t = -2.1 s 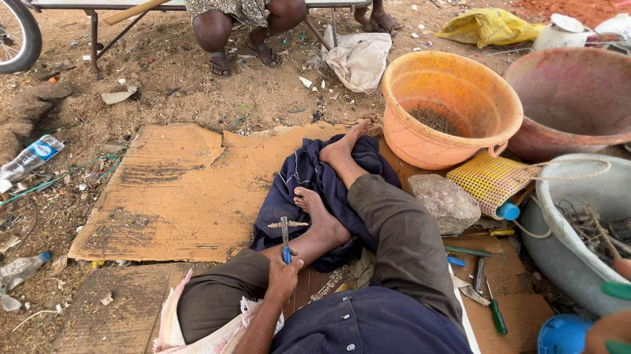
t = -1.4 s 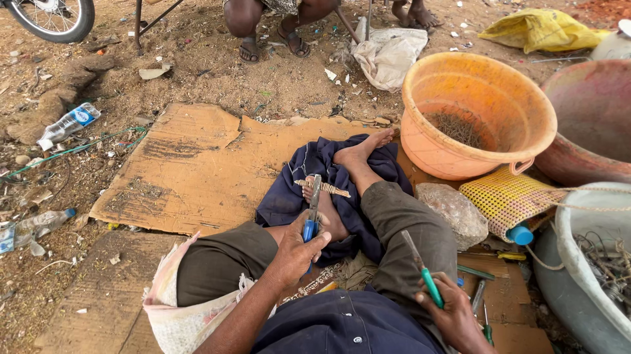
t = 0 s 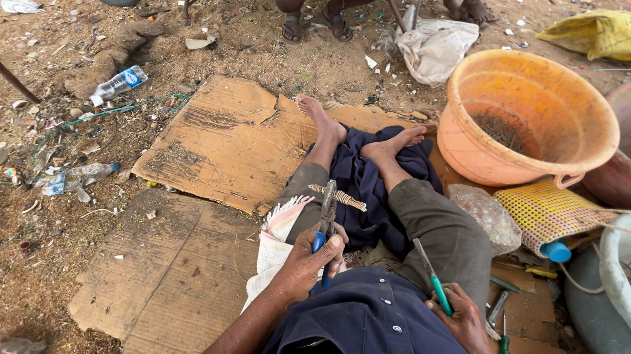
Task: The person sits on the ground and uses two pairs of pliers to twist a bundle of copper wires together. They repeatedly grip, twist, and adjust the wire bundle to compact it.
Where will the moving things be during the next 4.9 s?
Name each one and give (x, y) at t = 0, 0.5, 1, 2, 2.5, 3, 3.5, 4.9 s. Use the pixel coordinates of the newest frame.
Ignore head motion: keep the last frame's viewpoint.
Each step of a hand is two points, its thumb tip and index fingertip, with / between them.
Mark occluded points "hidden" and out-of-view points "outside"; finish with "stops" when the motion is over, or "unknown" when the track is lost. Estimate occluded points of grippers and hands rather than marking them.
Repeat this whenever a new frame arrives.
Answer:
blue-handled pliers: (324, 226) (301, 217) (326, 218) (339, 221) (325, 220) (323, 225) (323, 221) (324, 220)
green-handled pliers: (434, 279) (419, 276) (414, 264) (402, 201) (393, 217) (398, 215) (386, 213) (398, 214)
copper wire bundle: (338, 197) (314, 191) (338, 198) (354, 216) (333, 203) (330, 206) (330, 202) (333, 201)
left hand: (339, 237)/(342, 242) (316, 225)/(323, 232) (340, 227)/(339, 231) (347, 224)/(349, 214) (336, 228)/(334, 230) (337, 230)/(336, 233) (336, 226)/(333, 230) (337, 224)/(333, 227)
right hand: (426, 303)/(433, 298) (420, 313)/(427, 304) (416, 306)/(422, 303) (411, 265)/(408, 241) (394, 257)/(402, 245) (394, 253)/(408, 245) (378, 246)/(392, 240) (371, 290)/(387, 296)

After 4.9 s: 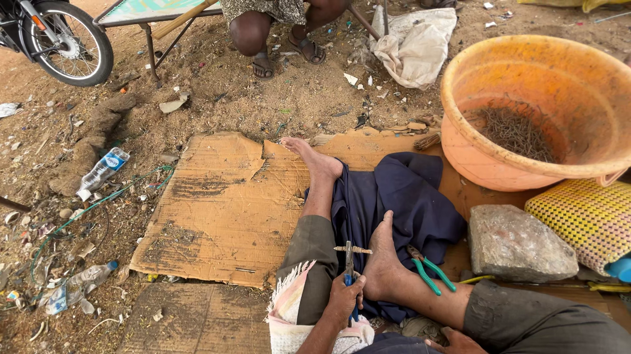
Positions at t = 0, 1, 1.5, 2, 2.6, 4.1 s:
blue-handled pliers: (349, 273) (355, 276) (337, 271) (319, 267) (342, 270) (379, 300)
copper wire bundle: (353, 249) (359, 251) (339, 240) (316, 238) (349, 239) (400, 292)
green-handled screwdriver: hidden hidden hidden outside outside (461, 307)
left hand: (365, 276)/(361, 280) (373, 281)/(373, 286) (354, 268)/(356, 274) (329, 262)/(334, 268) (361, 276)/(359, 281) (393, 312)/(390, 307)
right hand: (423, 336)/(444, 333) outside/(474, 332) outside outside (629, 349)/outside (474, 327)/(465, 296)

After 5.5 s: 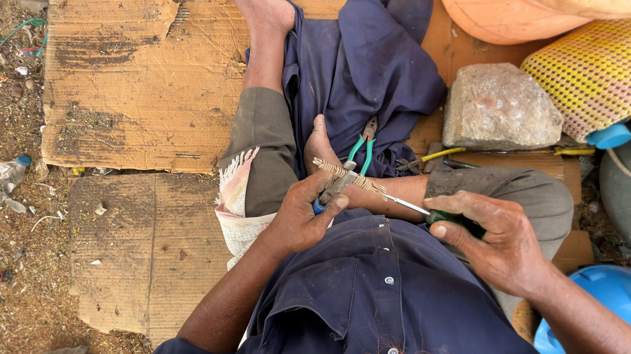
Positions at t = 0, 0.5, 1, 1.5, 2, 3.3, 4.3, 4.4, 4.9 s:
blue-handled pliers: (328, 194) (331, 197) (341, 186) (334, 178) (325, 173) (329, 180) (328, 171) (327, 168) (324, 163)
copper wire bundle: (350, 177) (351, 180) (355, 170) (349, 157) (332, 150) (338, 159) (334, 150) (333, 148) (332, 142)
green-handled screwdriver: (430, 213) (427, 210) (411, 197) (397, 181) (361, 164) (381, 192) (377, 177) (375, 174) (373, 172)
left hand: (348, 201)/(344, 188) (346, 202)/(342, 186) (339, 200)/(332, 182) (336, 189)/(329, 175) (333, 184)/(322, 181) (337, 189)/(328, 182) (332, 182)/(319, 170) (331, 180)/(317, 170) (328, 176)/(315, 172)
right hand: (434, 227)/(431, 201) (432, 225)/(431, 203) (414, 210)/(411, 188) (401, 195)/(389, 165) (374, 195)/(365, 161) (385, 203)/(377, 175) (375, 185)/(373, 157) (373, 184)/(370, 155) (368, 179)/(366, 151)

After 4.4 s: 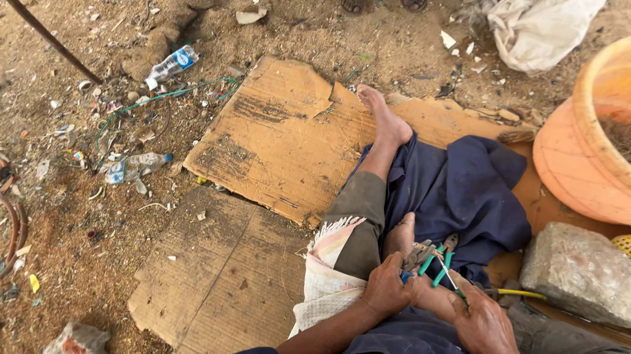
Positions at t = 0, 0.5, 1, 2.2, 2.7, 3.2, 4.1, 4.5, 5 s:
blue-handled pliers: (412, 265) (411, 260) (413, 262) (401, 268) (408, 280) (408, 269) (408, 243) (418, 250) (421, 257)
green-handled pliers: (441, 258) (441, 258) (441, 258) (441, 258) (451, 260) (475, 268) (509, 292) (517, 297) (513, 297)
copper wire bundle: (424, 250) (424, 245) (431, 247) (414, 253) (422, 267) (426, 252) (428, 229) (440, 239) (446, 248)
left hand: (413, 278)/(403, 263) (411, 273)/(400, 264) (417, 274)/(406, 268) (414, 285)/(404, 283) (422, 291)/(411, 288) (419, 288)/(411, 281) (419, 253)/(419, 227) (424, 263)/(425, 230) (424, 269)/(430, 245)
right hand: (453, 297)/(455, 270) (448, 291)/(451, 265) (426, 286)/(429, 271) (476, 290)/(484, 288) (423, 278)/(451, 269) (474, 295)/(466, 281) (500, 312)/(505, 300) (512, 325)/(519, 303) (513, 327)/(518, 304)

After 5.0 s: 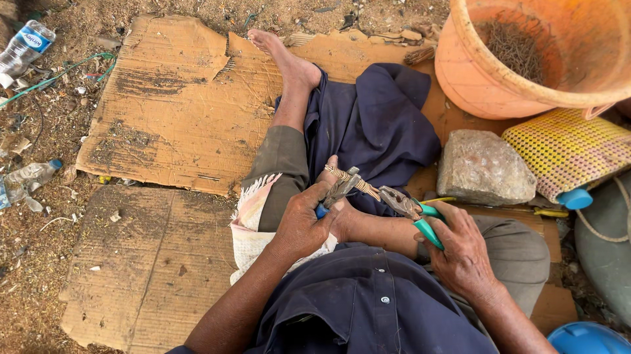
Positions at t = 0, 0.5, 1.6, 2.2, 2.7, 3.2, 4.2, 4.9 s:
blue-handled pliers: (332, 198) (333, 200) (335, 182) (334, 193) (322, 202) (337, 176) (330, 180) (340, 187)
green-handled pliers: (414, 212) (414, 211) (381, 207) (416, 219) (397, 199) (379, 214) (378, 208) (435, 183)
copper wire bundle: (354, 182) (352, 183) (347, 152) (357, 183) (339, 173) (347, 155) (342, 157) (360, 172)
left hand: (337, 208)/(339, 183) (341, 215)/(338, 210) (354, 205)/(351, 189) (324, 208)/(332, 176) (334, 222)/(334, 214) (341, 193)/(341, 183) (338, 203)/(339, 196) (340, 211)/(340, 202)
right hand: (419, 238)/(421, 216) (428, 234)/(431, 221) (384, 241)/(385, 253) (429, 252)/(439, 250) (401, 224)/(409, 222) (383, 243)/(396, 254) (383, 239)/(392, 244) (440, 217)/(447, 219)

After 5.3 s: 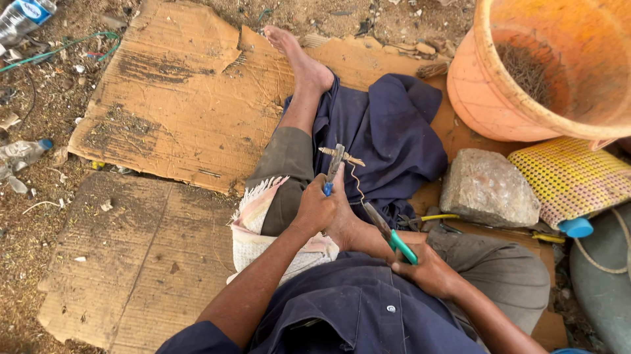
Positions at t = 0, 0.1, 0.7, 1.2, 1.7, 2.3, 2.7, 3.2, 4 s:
blue-handled pliers: (331, 175) (331, 170) (321, 164) (319, 165) (318, 169) (322, 178) (322, 181) (337, 183) (325, 175)
green-handled pliers: (389, 235) (398, 228) (392, 186) (387, 165) (381, 180) (381, 180) (381, 180) (381, 180) (380, 172)
copper wire bundle: (342, 156) (342, 153) (330, 146) (329, 144) (328, 147) (333, 158) (334, 160) (352, 165) (336, 152)
left hand: (335, 191)/(333, 181) (332, 187)/(329, 175) (326, 179)/(325, 171) (329, 181)/(325, 180) (327, 184)/(324, 183) (329, 199)/(318, 164) (332, 193)/(333, 190) (326, 147)/(358, 201) (333, 186)/(331, 188)
right hand: (394, 264)/(402, 269) (404, 264)/(418, 268) (395, 210)/(398, 207) (380, 191)/(389, 179) (356, 209)/(364, 199) (348, 211)/(351, 202) (362, 194)/(370, 187) (362, 193)/(362, 183) (377, 204)/(388, 185)

